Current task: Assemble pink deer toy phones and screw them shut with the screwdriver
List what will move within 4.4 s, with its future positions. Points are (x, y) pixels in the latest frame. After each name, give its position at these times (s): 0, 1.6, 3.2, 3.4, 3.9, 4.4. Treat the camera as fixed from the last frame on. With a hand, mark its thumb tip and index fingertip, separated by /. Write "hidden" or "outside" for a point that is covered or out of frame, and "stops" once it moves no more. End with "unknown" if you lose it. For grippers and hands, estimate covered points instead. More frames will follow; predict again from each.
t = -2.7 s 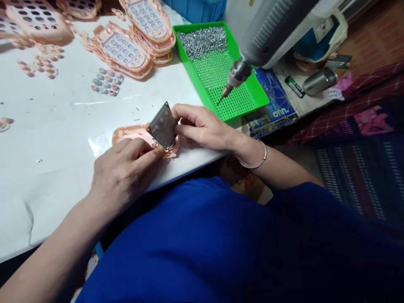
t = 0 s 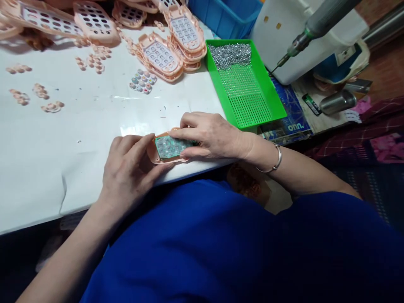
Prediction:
green circuit board: (173, 146) (195, 140) (207, 136) stops
pink toy phone front shell: (169, 150) (197, 142) (205, 137) stops
gray electric screwdriver: (328, 17) hidden outside outside outside outside
left hand: (166, 159)/(163, 132) (187, 154)/(196, 147) (198, 147)/(209, 145) (199, 146)/(206, 148) (202, 145)/(205, 146) (201, 145)/(210, 141)

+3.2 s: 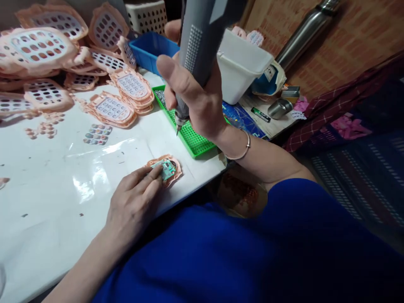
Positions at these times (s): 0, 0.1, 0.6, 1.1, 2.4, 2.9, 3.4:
green circuit board: (165, 171) (165, 171) (165, 170) (165, 171) (161, 172) (156, 175) (149, 181)
pink toy phone front shell: (163, 172) (164, 171) (164, 172) (163, 173) (163, 172) (159, 178) (148, 184)
gray electric screwdriver: (201, 42) (185, 60) (176, 74) (172, 75) (200, 35) (171, 79) (152, 95)
left hand: (158, 184)/(168, 179) (158, 182)/(166, 183) (161, 181)/(164, 181) (159, 182)/(168, 175) (158, 181)/(124, 147) (161, 181)/(128, 146) (158, 180)/(147, 162)
right hand: (144, 32)/(167, 40) (107, 85)/(149, 70) (102, 124)/(148, 104) (106, 124)/(140, 110) (163, 52)/(182, 68) unknown

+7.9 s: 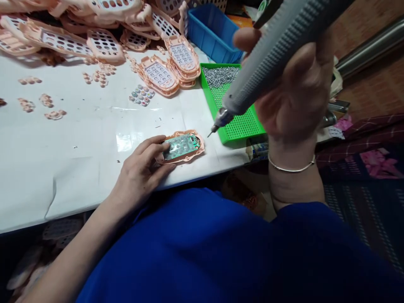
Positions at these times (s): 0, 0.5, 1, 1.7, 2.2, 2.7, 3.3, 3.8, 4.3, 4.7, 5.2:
green circuit board: (181, 146) (170, 158) (172, 156) (178, 147) (141, 149) (141, 149) (147, 146) (150, 146) (151, 146) (151, 145) (135, 142)
pink toy phone front shell: (181, 148) (174, 160) (176, 160) (178, 149) (141, 151) (141, 151) (149, 147) (151, 148) (151, 148) (151, 147) (138, 144)
gray electric screwdriver: (278, 46) hidden hidden outside outside outside stops
brown plastic antlers: (48, 57) (48, 57) (48, 57) (48, 57) outside (32, 99) (168, 125) (163, 130) (163, 132) (168, 137) (158, 124)
left hand: (173, 162)/(170, 151) (169, 156)/(170, 158) (169, 157)/(166, 162) (166, 162)/(163, 152) outside (23, 102)/(28, 103) (155, 155)/(150, 133) (155, 155)/(152, 136) (156, 155)/(153, 139) (156, 155)/(153, 139) (151, 150)/(127, 116)

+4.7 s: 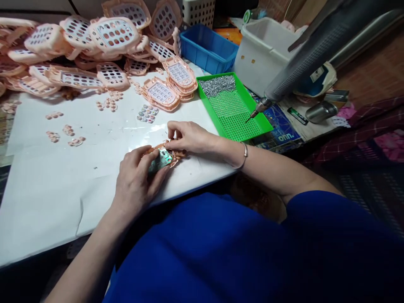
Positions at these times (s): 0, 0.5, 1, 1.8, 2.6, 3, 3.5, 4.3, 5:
green circuit board: (160, 159) (147, 158) hidden hidden hidden hidden hidden hidden hidden
pink toy phone front shell: (161, 161) (149, 159) hidden hidden hidden hidden hidden hidden hidden
gray electric screwdriver: (312, 55) (312, 55) (312, 55) (312, 55) (312, 55) (312, 55) (312, 55) outside (280, 27)
brown plastic antlers: (175, 150) (166, 141) hidden hidden (143, 129) (172, 150) (184, 148) (209, 134) (223, 127)
pink toy phone back shell: hidden hidden (153, 86) (174, 67) (178, 146) (185, 165) (188, 165) (201, 163) (211, 162)
left hand: (166, 168)/(162, 153) (162, 164)/(138, 136) (144, 104)/(151, 107) (152, 112)/(154, 112) (174, 149)/(163, 134) (178, 171)/(173, 151) (183, 165)/(178, 156) unknown
right hand: (165, 147)/(171, 142) (171, 132)/(173, 124) (153, 105)/(155, 74) (170, 77)/(179, 63) (171, 176)/(171, 129) (183, 163)/(186, 155) (187, 166)/(188, 158) (342, 12)/(300, 25) (236, 42)/(248, 55)

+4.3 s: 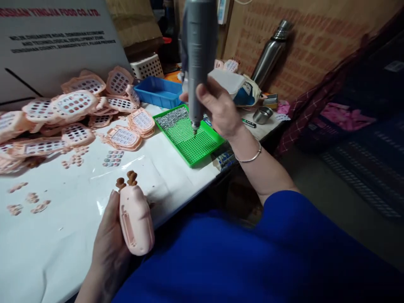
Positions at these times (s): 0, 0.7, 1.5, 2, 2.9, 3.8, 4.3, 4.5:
gray electric screwdriver: (199, 55) (188, 77) (181, 82) (165, 85) (195, 80) (172, 85) (163, 86) (160, 86)
brown plastic antlers: (145, 171) (160, 161) (157, 162) (158, 164) (163, 159) (154, 163) hidden hidden
pink toy phone back shell: (157, 192) (168, 187) (168, 186) (169, 188) (170, 185) (170, 185) (171, 190) (172, 186)
right hand: (196, 78)/(191, 79) (159, 94)/(175, 97) (127, 126)/(136, 110) (131, 143)/(150, 134) (167, 92)/(178, 95) (110, 131)/(127, 130) unknown

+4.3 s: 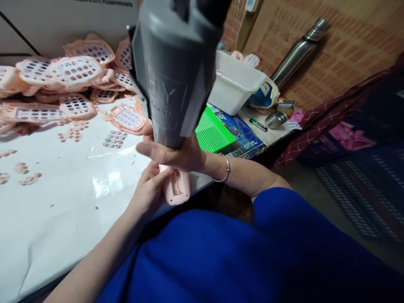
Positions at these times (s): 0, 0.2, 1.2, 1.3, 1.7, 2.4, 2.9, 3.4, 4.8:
gray electric screwdriver: (192, 62) (190, 62) (234, 45) (233, 47) (208, 70) (230, 75) (235, 50) (226, 63) (208, 69)
brown plastic antlers: hidden hidden (138, 143) (138, 143) (138, 144) (134, 141) (151, 138) (152, 138) (155, 138)
pink toy phone back shell: (176, 183) (177, 179) (158, 160) (158, 160) (157, 161) (152, 158) (166, 156) stops
left hand: (181, 166)/(174, 157) (183, 165)/(175, 160) (171, 163)/(161, 151) (170, 163)/(160, 150) (169, 163)/(160, 151) (162, 159)/(156, 151) (179, 160)/(169, 148) stops

